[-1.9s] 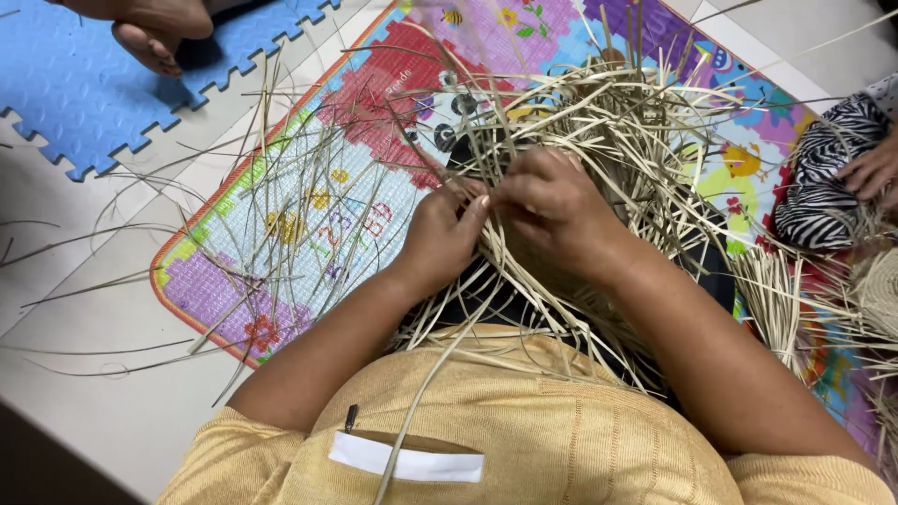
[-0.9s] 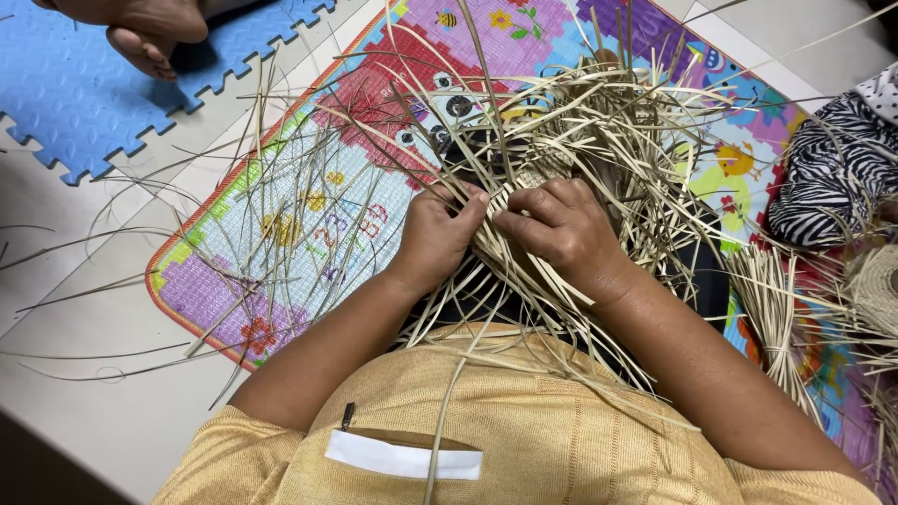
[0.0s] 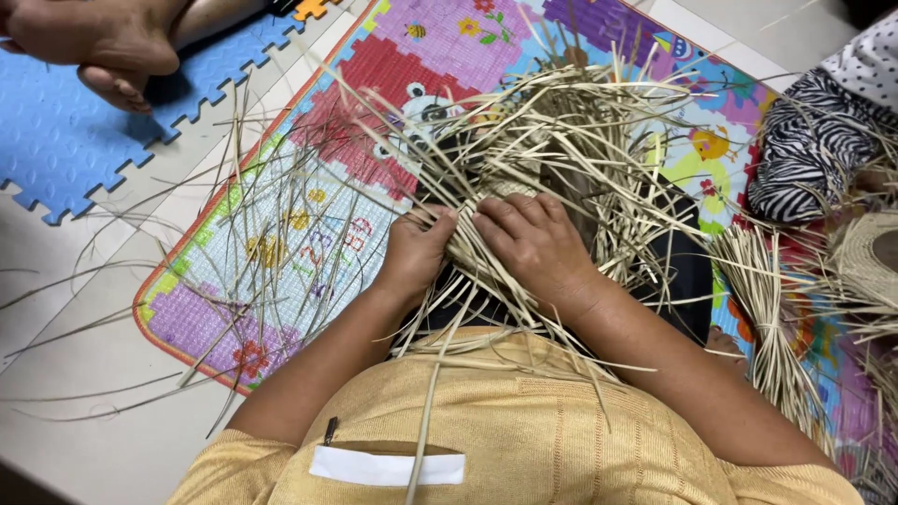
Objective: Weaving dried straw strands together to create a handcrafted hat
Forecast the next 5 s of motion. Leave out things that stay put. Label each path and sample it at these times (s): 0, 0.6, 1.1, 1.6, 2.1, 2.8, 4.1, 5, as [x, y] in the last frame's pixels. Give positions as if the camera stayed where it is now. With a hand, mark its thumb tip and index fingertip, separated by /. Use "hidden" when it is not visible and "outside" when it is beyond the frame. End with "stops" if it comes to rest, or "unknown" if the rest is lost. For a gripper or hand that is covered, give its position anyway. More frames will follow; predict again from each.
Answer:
partly woven straw hat: [558, 210] [558, 209] [549, 217] [549, 202] [552, 197] [553, 201] [549, 197] [543, 196]
right hand: [487, 237]/[476, 219] [497, 239]/[481, 214] [543, 192]/[526, 166] [543, 157]/[521, 128] [558, 137]/[537, 114] [549, 150]/[539, 144] [513, 209]/[503, 197] [487, 226]/[484, 203]

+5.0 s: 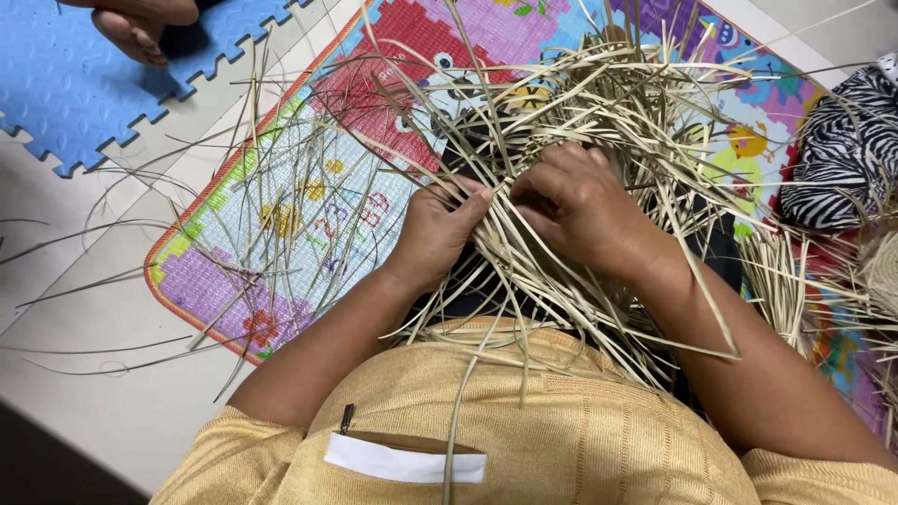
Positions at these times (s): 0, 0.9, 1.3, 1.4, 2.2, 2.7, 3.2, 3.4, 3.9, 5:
left hand: [488, 191]/[492, 192] [484, 203]/[490, 196] [493, 196]/[496, 191] [492, 192]/[494, 189] [498, 191]/[498, 190] [501, 182]/[502, 185] [496, 189]/[498, 185] [497, 189]/[502, 182] [494, 191]/[497, 178] [474, 214]/[473, 214]
right hand: [516, 214]/[515, 189] [476, 192]/[480, 179] [502, 187]/[502, 178] [505, 194]/[504, 182] [505, 181]/[507, 171] [523, 202]/[521, 186] [508, 189]/[507, 178] [511, 195]/[504, 172] [507, 178]/[495, 167] [508, 233]/[503, 219]

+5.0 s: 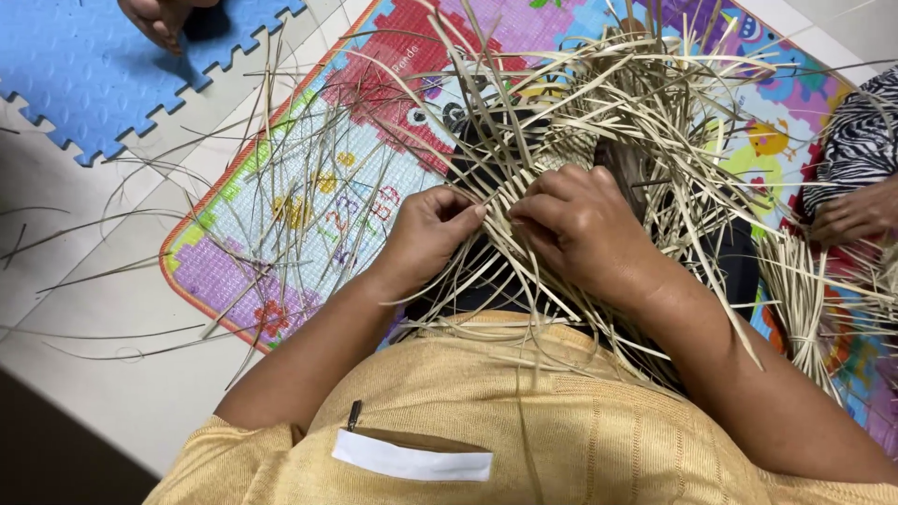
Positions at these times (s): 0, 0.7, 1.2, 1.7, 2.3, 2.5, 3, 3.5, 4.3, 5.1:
left hand: [486, 211]/[484, 211] [486, 210]/[488, 211] [489, 207]/[492, 209] [483, 209]/[489, 207] [487, 201]/[492, 200] [479, 208]/[480, 210] [492, 202]/[498, 199] [485, 199]/[484, 206] [498, 187]/[498, 196] [526, 168]/[520, 169]
right hand: [519, 230]/[516, 217] [518, 222]/[530, 212] [521, 217]/[523, 195] [493, 203]/[483, 196] [495, 223]/[493, 217] [468, 209]/[475, 194] [499, 196]/[502, 186] [485, 199]/[495, 194] [514, 215]/[511, 211] [526, 242]/[530, 230]

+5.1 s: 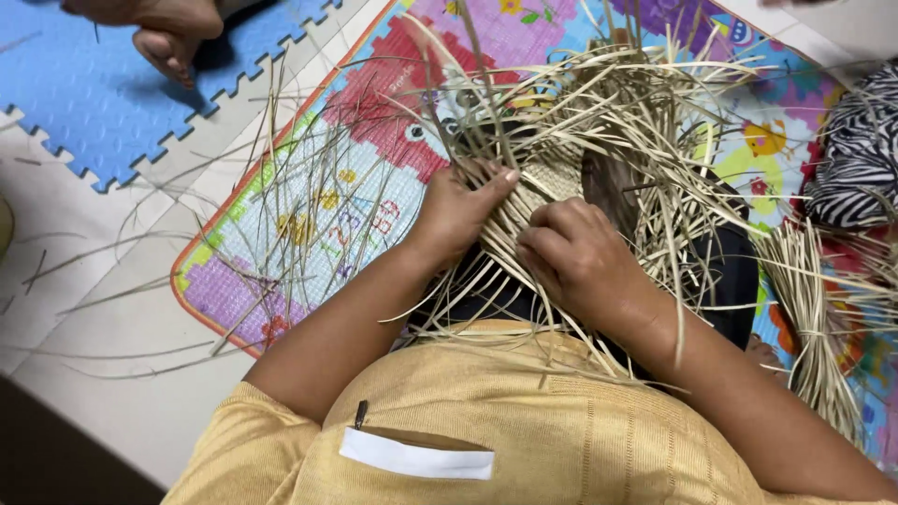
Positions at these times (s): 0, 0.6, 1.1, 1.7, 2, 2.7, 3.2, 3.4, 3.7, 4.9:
left hand: [516, 172]/[511, 173] [516, 158]/[514, 166] [532, 166]/[518, 185] [528, 168]/[523, 172] [528, 155]/[514, 175] [536, 150]/[519, 176] [502, 185]/[496, 180] [495, 184]/[490, 181] [504, 179]/[498, 176] [504, 180]/[500, 175]
right hand: [518, 244]/[521, 232] [545, 222]/[544, 201] [550, 212]/[542, 199] [532, 177]/[519, 161] [528, 184]/[518, 163] [454, 249]/[441, 234] [425, 267]/[414, 254] [430, 276]/[412, 264] [540, 168]/[528, 153] [484, 172]/[482, 161]

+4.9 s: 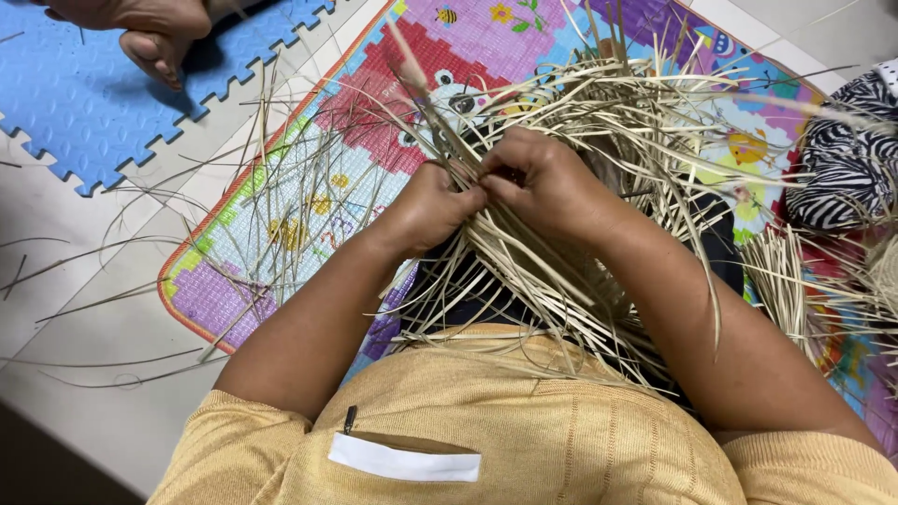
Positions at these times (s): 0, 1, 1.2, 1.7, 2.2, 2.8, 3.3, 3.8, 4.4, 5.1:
left hand: [502, 191]/[497, 186] [500, 185]/[495, 194] [499, 192]/[496, 192] [504, 184]/[499, 184] [506, 176]/[501, 182] [506, 179]/[505, 186] [511, 176]/[508, 184] [504, 170]/[505, 178] stops
right hand: [484, 184]/[482, 172] [489, 184]/[493, 181] [487, 141]/[488, 133] [498, 183]/[504, 174] [513, 228]/[517, 209] [541, 163]/[535, 164] [495, 145]/[516, 150] [552, 69]/[540, 66] [482, 87]/[486, 89] [477, 77]/[467, 70]

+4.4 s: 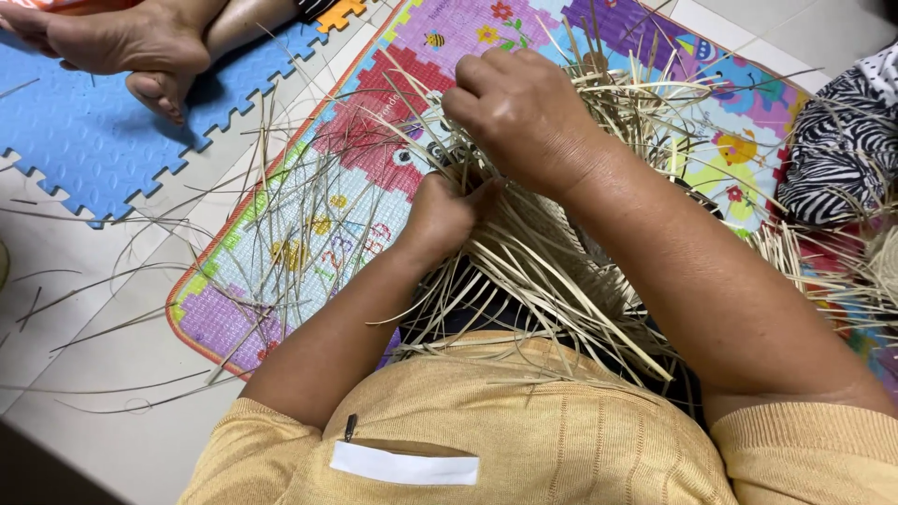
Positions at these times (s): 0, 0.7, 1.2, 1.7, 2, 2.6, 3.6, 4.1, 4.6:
left hand: [503, 181]/[487, 197] [499, 179]/[490, 194] [500, 179]/[499, 180] [494, 182]/[495, 185] [510, 180]/[503, 185] [503, 186]/[501, 188] [516, 176]/[513, 177] [517, 181]/[510, 187] [516, 181]/[504, 186]
right hand: [465, 105]/[467, 107] [458, 97]/[448, 91] [502, 175]/[503, 186] [524, 216]/[523, 212] [522, 225]/[517, 221] [533, 210]/[533, 216] [530, 174]/[523, 166] [564, 210]/[556, 192] [587, 196]/[563, 193]

